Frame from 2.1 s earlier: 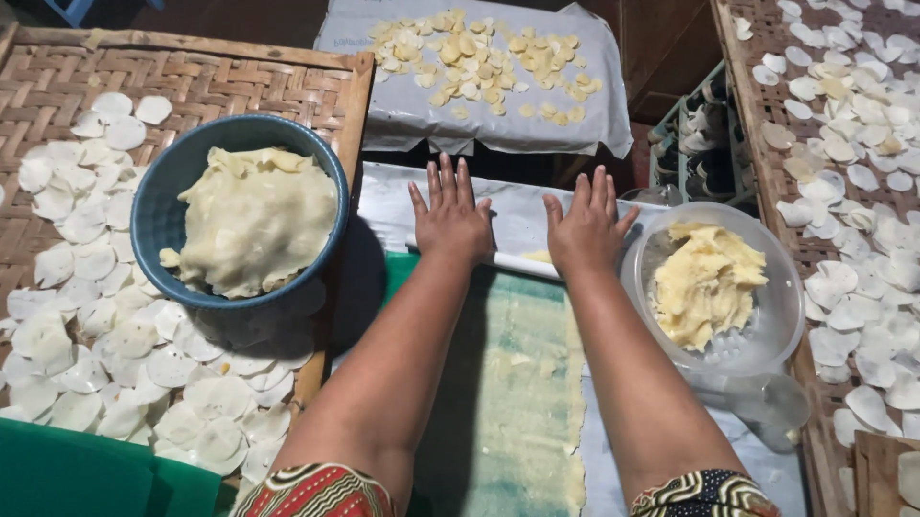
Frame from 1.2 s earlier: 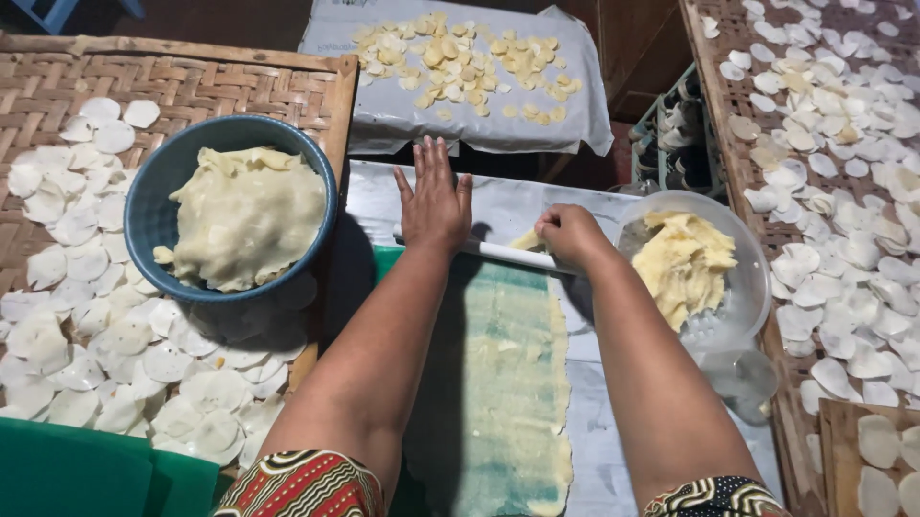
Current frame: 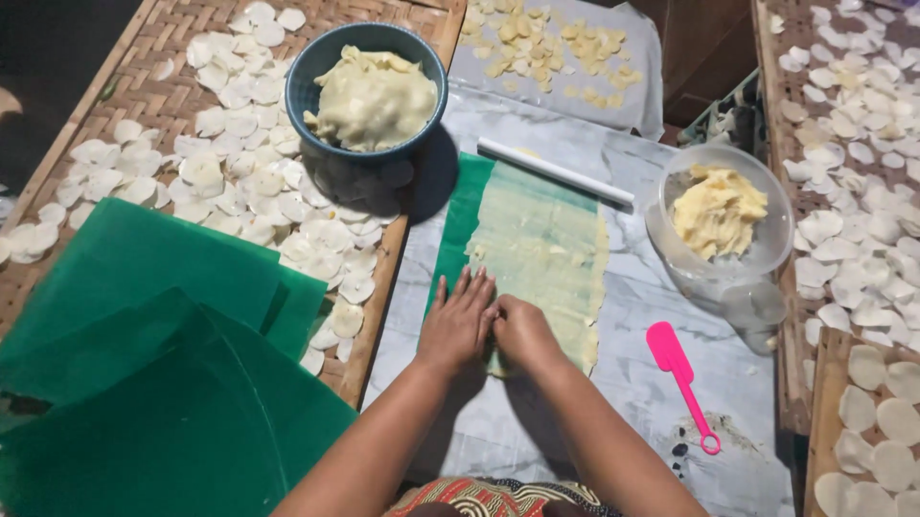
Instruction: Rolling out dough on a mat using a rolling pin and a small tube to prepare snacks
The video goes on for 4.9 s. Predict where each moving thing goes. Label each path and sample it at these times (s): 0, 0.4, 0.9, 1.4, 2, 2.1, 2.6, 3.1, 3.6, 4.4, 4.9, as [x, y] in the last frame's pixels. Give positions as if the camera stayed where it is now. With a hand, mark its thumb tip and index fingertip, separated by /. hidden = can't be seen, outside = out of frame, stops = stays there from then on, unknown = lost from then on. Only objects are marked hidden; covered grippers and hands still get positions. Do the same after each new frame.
white tube rolling pin: [555, 172] [548, 162] [619, 269] [639, 316] [646, 333] [655, 336] [523, 320] [512, 331] [513, 360] [519, 325] [509, 337]
green mat covered with thin dough: [520, 261] [520, 261] [520, 261] [525, 262] [545, 270] [548, 270] [554, 275] stops
small scrap of yellow dough: [539, 282] [504, 315] stops
left hand: [495, 309]/[494, 278] [491, 317]/[476, 262] [441, 285]/[430, 255] [445, 259]/[438, 229] [473, 268]/[469, 238] [474, 263]/[470, 235] [488, 247]/[469, 211] [490, 279]/[465, 242] [474, 345]/[463, 302] [488, 263]/[471, 229] [477, 303]/[465, 263]
right hand: [495, 316]/[494, 315] [595, 186]/[585, 166] [609, 323]/[625, 319] [610, 362]/[611, 353] [618, 373]/[619, 365] [621, 374]/[623, 367] [548, 342]/[552, 312] [542, 326]/[569, 294] [559, 384]/[549, 359] [567, 290]/[584, 271] [545, 314]/[570, 283]

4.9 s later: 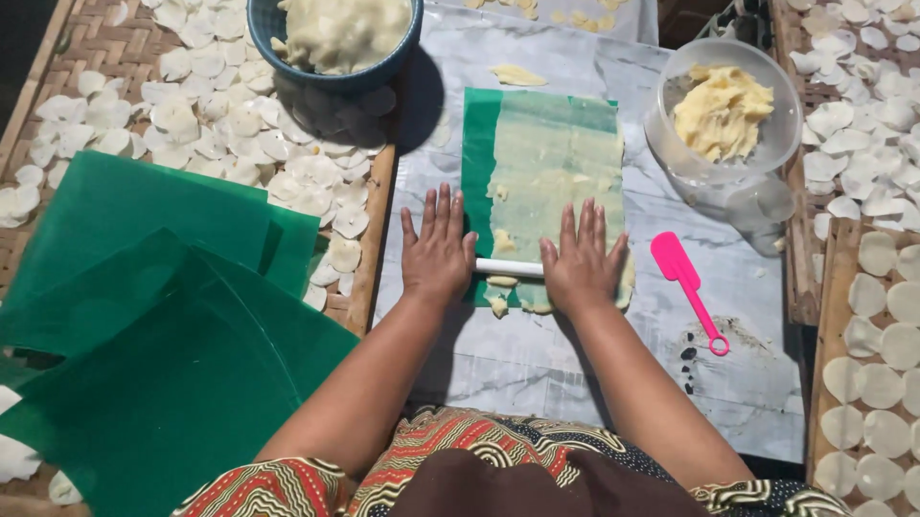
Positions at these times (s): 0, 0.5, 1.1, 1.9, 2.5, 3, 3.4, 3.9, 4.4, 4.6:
white tube rolling pin: [509, 267] [505, 267] [518, 272] [519, 293] [538, 296] [514, 255] [512, 266] [511, 300] [510, 234] [504, 220]
left hand: [474, 233]/[458, 196] [472, 249]/[459, 227] [487, 262]/[492, 231] [480, 276]/[470, 234] [477, 292]/[473, 249] [475, 207]/[457, 171] [474, 242]/[459, 203] [463, 297]/[462, 262] [475, 216]/[457, 187] [470, 177]/[448, 145]
right hand: [544, 240]/[568, 208] [546, 250]/[570, 220] [562, 284]/[556, 268] [543, 300]/[567, 259] [570, 307]/[553, 286] [525, 230]/[546, 192] [525, 260]/[554, 220] [546, 315]/[550, 295] [530, 241]/[541, 199] [524, 190]/[547, 160]

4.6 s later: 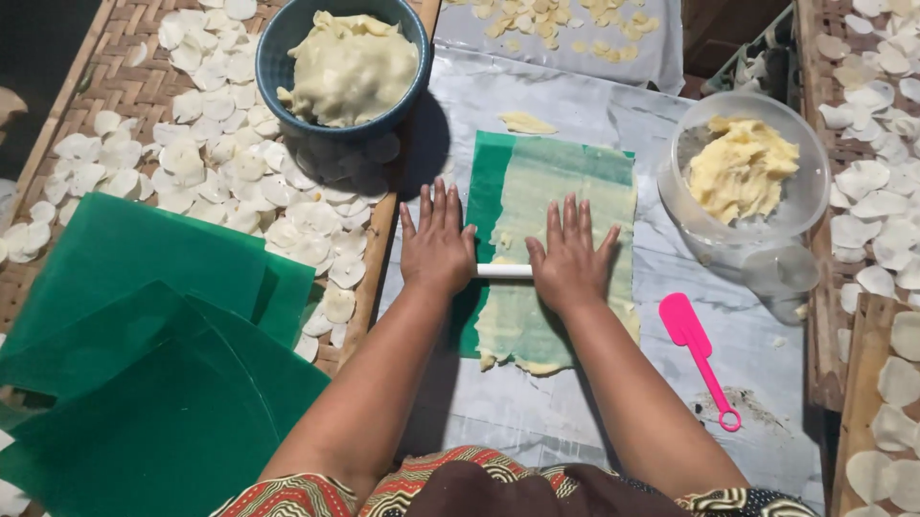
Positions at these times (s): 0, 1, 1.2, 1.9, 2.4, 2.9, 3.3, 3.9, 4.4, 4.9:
white tube rolling pin: [506, 270] [500, 253] [500, 253] [501, 226] [503, 193] [509, 186] [505, 206] [493, 257] [437, 252] [412, 262]
flat strip of yellow dough: [528, 124] [528, 124] [528, 124] [528, 124] [528, 124] [528, 124] [528, 124] [519, 128] [531, 83] [475, 296]
left hand: [473, 227]/[452, 192] [474, 218]/[454, 179] [475, 246]/[460, 208] [486, 203]/[471, 171] [485, 130]/[466, 89] [502, 134]/[485, 99] [496, 184]/[470, 140] [469, 272]/[471, 237] [409, 276]/[414, 247] [392, 289]/[385, 278]
right hand: [528, 241]/[553, 210] [521, 240]/[543, 198] [510, 260]/[535, 222] [518, 215]/[547, 188] [529, 149]/[559, 116] [530, 146]/[555, 116] [519, 197]/[565, 158] [538, 139]/[535, 122] [540, 95]/[545, 81] [476, 295]/[489, 294]

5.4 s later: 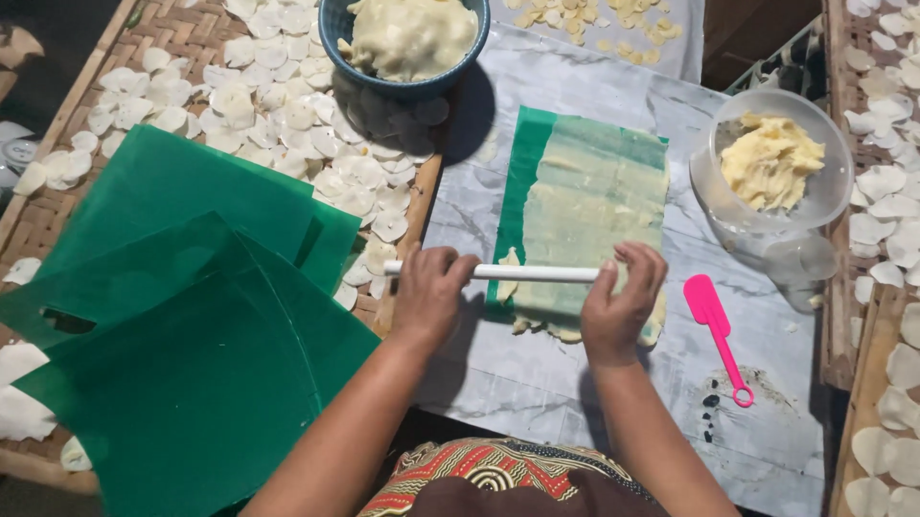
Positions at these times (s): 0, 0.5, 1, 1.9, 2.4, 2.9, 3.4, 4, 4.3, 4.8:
white tube rolling pin: [500, 271] [506, 287] [505, 301] [513, 304] [517, 290] [521, 247] [535, 273] [526, 258] stops
small lump of yellow dough: hidden hidden hidden hidden hidden hidden hidden hidden [821, 179] [744, 177]
left hand: [473, 279]/[477, 263] [486, 291]/[479, 250] [480, 307]/[470, 266] [486, 277]/[467, 237] [462, 280]/[476, 271] [503, 208]/[483, 174] [534, 250]/[508, 198] [765, 201]/[794, 179] [747, 207]/[766, 188] [617, 180]/[651, 138]
right hand: [611, 262]/[615, 245] [531, 303]/[556, 265] [524, 317]/[551, 276] [543, 289]/[566, 248] [576, 311]/[566, 286] [547, 227]/[577, 201] [773, 216]/[798, 223] [756, 210]/[747, 216] [770, 201]/[769, 209] [719, 209]/[706, 197]

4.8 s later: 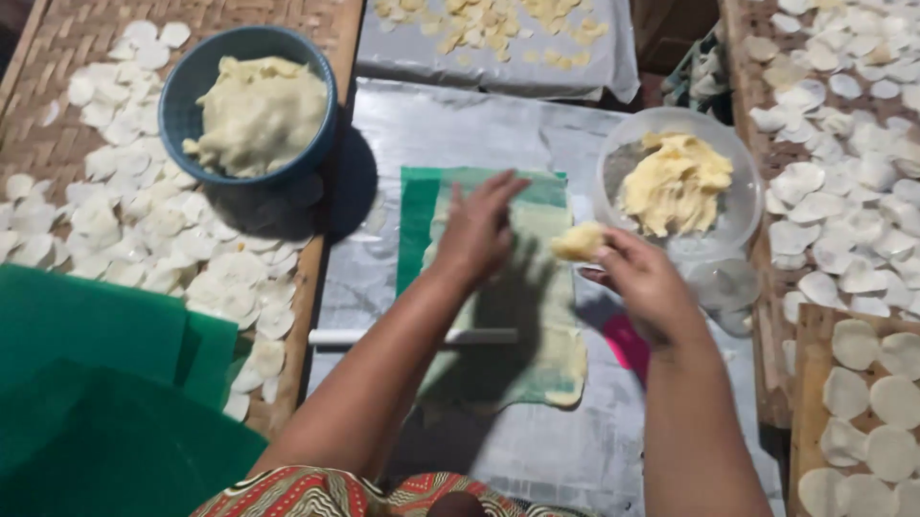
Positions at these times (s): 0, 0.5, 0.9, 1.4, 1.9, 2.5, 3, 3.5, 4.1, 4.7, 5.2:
white tube rolling pin: [414, 337] [414, 337] [402, 341] [416, 302] [406, 304] [409, 320] [411, 319] [408, 346] [403, 381] [410, 321] [408, 345]
small lump of yellow dough: [579, 243] [416, 292] [419, 288] stops
left hand: [501, 228]/[525, 182] [383, 288]/[388, 257] [455, 277]/[444, 233] [398, 251]/[376, 216] [383, 263]/[370, 226] [380, 266]/[359, 226] [383, 269]/[367, 233] [372, 282]/[354, 239] [384, 334]/[366, 292] [383, 268]/[364, 230] [379, 284]/[356, 245]
right hand: [602, 250]/[591, 235] [421, 288]/[437, 274] [452, 337]/[461, 330] [476, 311]/[463, 288] [487, 316]/[460, 286] [465, 279]/[487, 243] [459, 284]/[492, 249] [466, 281]/[496, 248] [483, 372]/[477, 356] [463, 288]/[487, 255] [467, 285]/[495, 255]

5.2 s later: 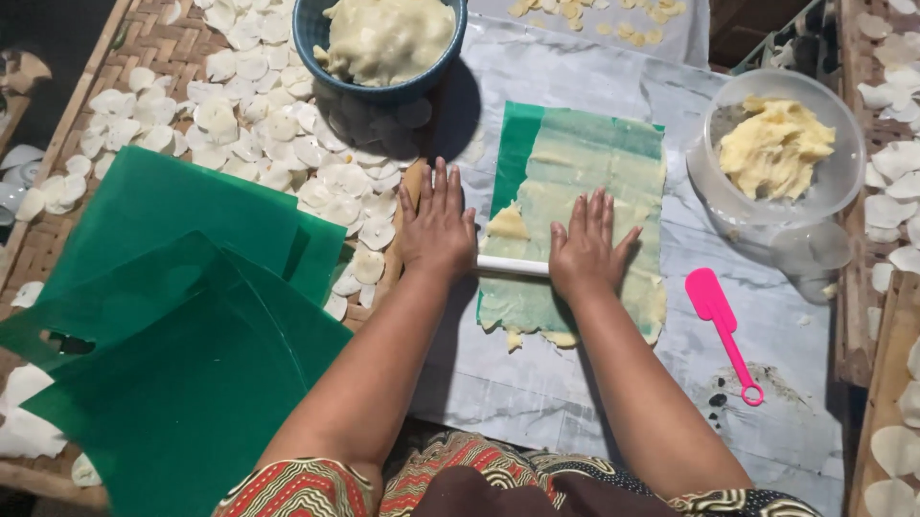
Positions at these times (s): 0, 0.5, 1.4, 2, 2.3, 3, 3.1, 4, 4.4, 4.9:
white tube rolling pin: [503, 264] [507, 312] [517, 247] [515, 242] [519, 234] [521, 209] [524, 215] [519, 266] [508, 324] [524, 214]
left hand: [473, 209]/[452, 171] [464, 315]/[453, 272] [485, 209]/[467, 180] [482, 215]/[463, 182] [488, 200]/[474, 172] [492, 164]/[472, 128] [493, 180]/[475, 144] [480, 212]/[461, 178] [447, 330]/[453, 290] [476, 202]/[487, 186]
right hand: [555, 223]/[582, 199] [557, 333]/[573, 295] [553, 235]/[580, 210] [542, 249]/[563, 210] [550, 248]/[558, 230] [542, 200]/[578, 166] [542, 220]/[576, 184] [563, 222]/[589, 198] [562, 345]/[560, 315] [590, 235]/[573, 213]

